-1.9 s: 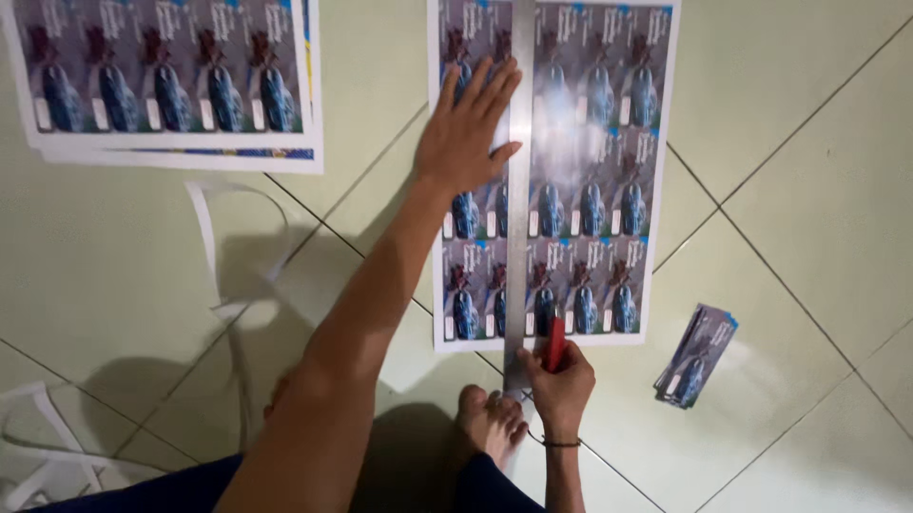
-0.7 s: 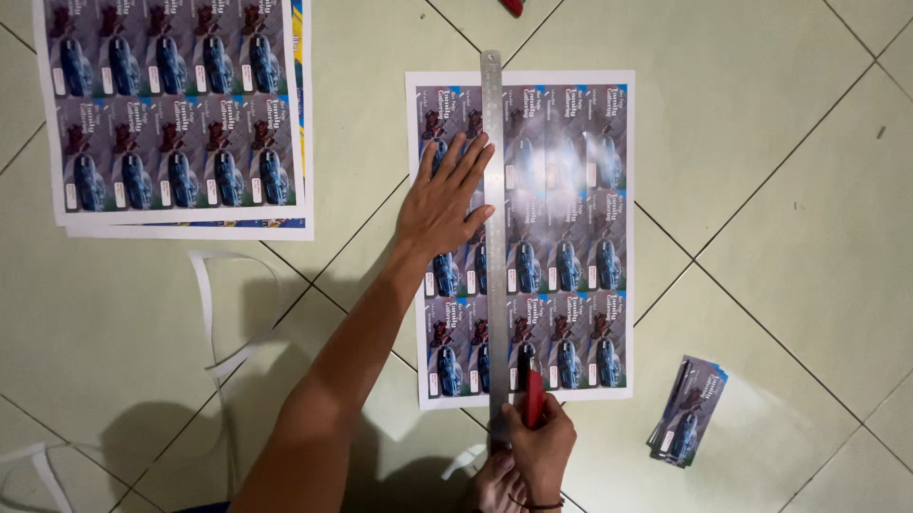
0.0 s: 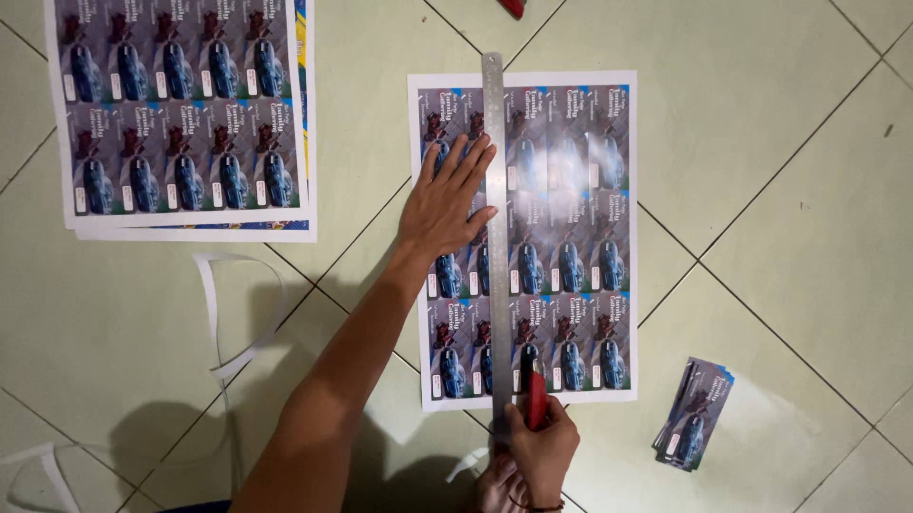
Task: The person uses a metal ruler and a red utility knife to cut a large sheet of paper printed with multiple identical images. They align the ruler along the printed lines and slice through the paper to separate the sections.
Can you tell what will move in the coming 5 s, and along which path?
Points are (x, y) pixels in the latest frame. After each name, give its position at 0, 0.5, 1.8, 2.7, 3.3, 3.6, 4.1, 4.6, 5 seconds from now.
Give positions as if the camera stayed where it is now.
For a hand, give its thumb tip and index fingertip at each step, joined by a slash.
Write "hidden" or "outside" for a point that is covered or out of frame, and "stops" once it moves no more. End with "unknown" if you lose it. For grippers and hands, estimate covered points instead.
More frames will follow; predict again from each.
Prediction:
red utility knife: (536, 396) (531, 283) (514, 138) (513, 400) (514, 428) (516, 428) (519, 399) (532, 414) (518, 414)
large sheet printed with blue cars: (526, 239) (526, 239) (526, 239) (526, 239) (526, 239) (526, 239) (526, 249) (556, 253) (565, 258)
left hand: (497, 207)/(493, 147) (501, 217)/(492, 145) (483, 211)/(497, 145) (493, 243)/(492, 141) (493, 242)/(491, 141) (493, 241)/(490, 141) (437, 293)/(433, 198) (473, 293)/(471, 199) (477, 300)/(477, 210)
right hand: (511, 408)/(525, 413) (505, 303)/(526, 299) (513, 137)/(503, 177) (514, 407)/(498, 451) (514, 435)/(487, 475) (523, 434)/(516, 488) (492, 416)/(522, 424) (503, 419)/(525, 403) (487, 413)/(519, 397)

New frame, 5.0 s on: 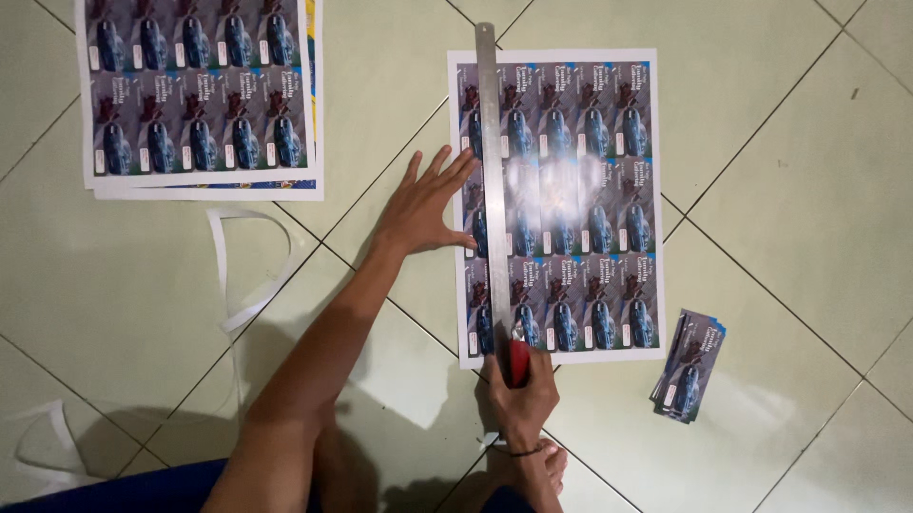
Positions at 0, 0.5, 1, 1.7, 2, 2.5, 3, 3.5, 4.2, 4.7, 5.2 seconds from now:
red utility knife: (518, 359) (520, 361) (512, 371) (515, 373) (515, 374) (516, 376) (515, 376) (516, 377) (515, 375) (516, 391) (512, 390)
left hand: (476, 248)/(475, 160) (491, 177)/(478, 127) (497, 178)/(484, 123) stops
right hand: (488, 359)/(518, 344) (491, 362)/(522, 349) (489, 370)/(515, 357) (492, 370)/(515, 358) (493, 371)/(514, 360) (493, 373)/(517, 362) (494, 376)/(515, 363) (494, 376)/(515, 362) (494, 375)/(515, 361) (494, 398)/(516, 381) (494, 396)/(515, 380)

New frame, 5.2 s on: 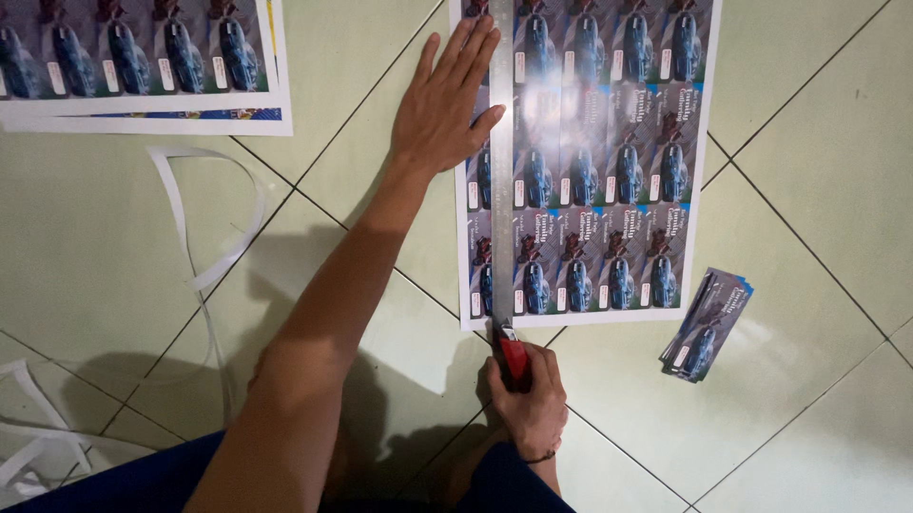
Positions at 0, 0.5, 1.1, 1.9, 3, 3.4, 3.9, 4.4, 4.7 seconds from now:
red utility knife: (514, 355) (512, 355) (512, 352) (514, 354) (512, 353) (512, 354) (543, 311) (538, 304) (539, 298)
right hand: (494, 361)/(517, 344) (491, 361)/(516, 342) (493, 361)/(517, 341) (494, 362)/(516, 342) (492, 363)/(517, 343) (493, 362)/(516, 344) (506, 326)/(539, 325) (507, 323)/(535, 321) (508, 314)/(535, 317)

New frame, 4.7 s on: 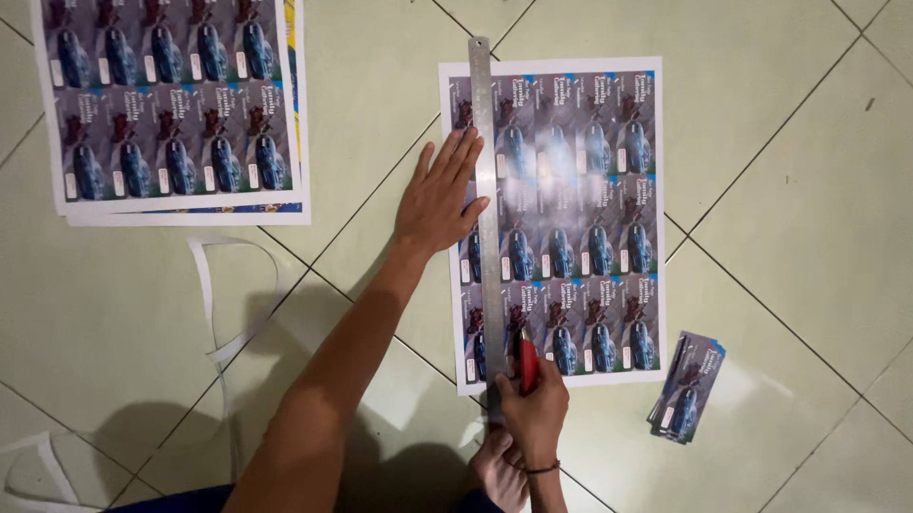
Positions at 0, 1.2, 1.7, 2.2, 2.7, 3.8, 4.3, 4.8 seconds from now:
long metal ruler: (488, 225) (491, 231) (490, 227) (486, 216) (486, 215) (487, 221) (478, 220) (527, 235)
red utility knife: (528, 362) (503, 90) (499, 86) (501, 258) (506, 386) (513, 387) (525, 385) (539, 417)
large sheet printed with blue cars: (555, 228) (555, 228) (555, 228) (555, 228) (555, 228) (552, 231) (556, 236) (580, 240)
left hand: (488, 197)/(481, 140) (492, 229)/(480, 140) (491, 229)/(481, 149) (489, 225)/(480, 124) (489, 229)/(480, 123) (477, 245)/(465, 179) (472, 259)/(458, 186) (490, 251)/(486, 186)
right hand: (500, 377)/(525, 380) (502, 93)/(481, 134) (489, 90)/(482, 126) (497, 260)/(491, 309) (503, 390)/(501, 438) (482, 399)/(513, 419) (502, 391)/(519, 386) (504, 407)/(524, 398)

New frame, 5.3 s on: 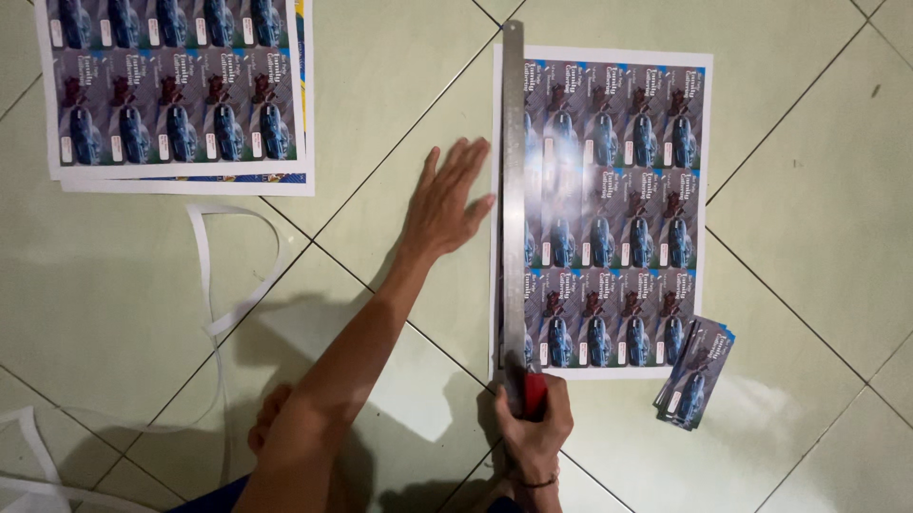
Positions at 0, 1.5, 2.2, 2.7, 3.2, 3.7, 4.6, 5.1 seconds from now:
long metal ruler: (514, 211) (493, 195) (492, 195) stops
red utility knife: (534, 390) (505, 386) (502, 384) (499, 384) (493, 396) stops
right hand: (502, 388)/(524, 389) (483, 391)/(508, 379) (481, 391)/(507, 378) (480, 392)/(508, 378) (481, 408)/(502, 390) stops

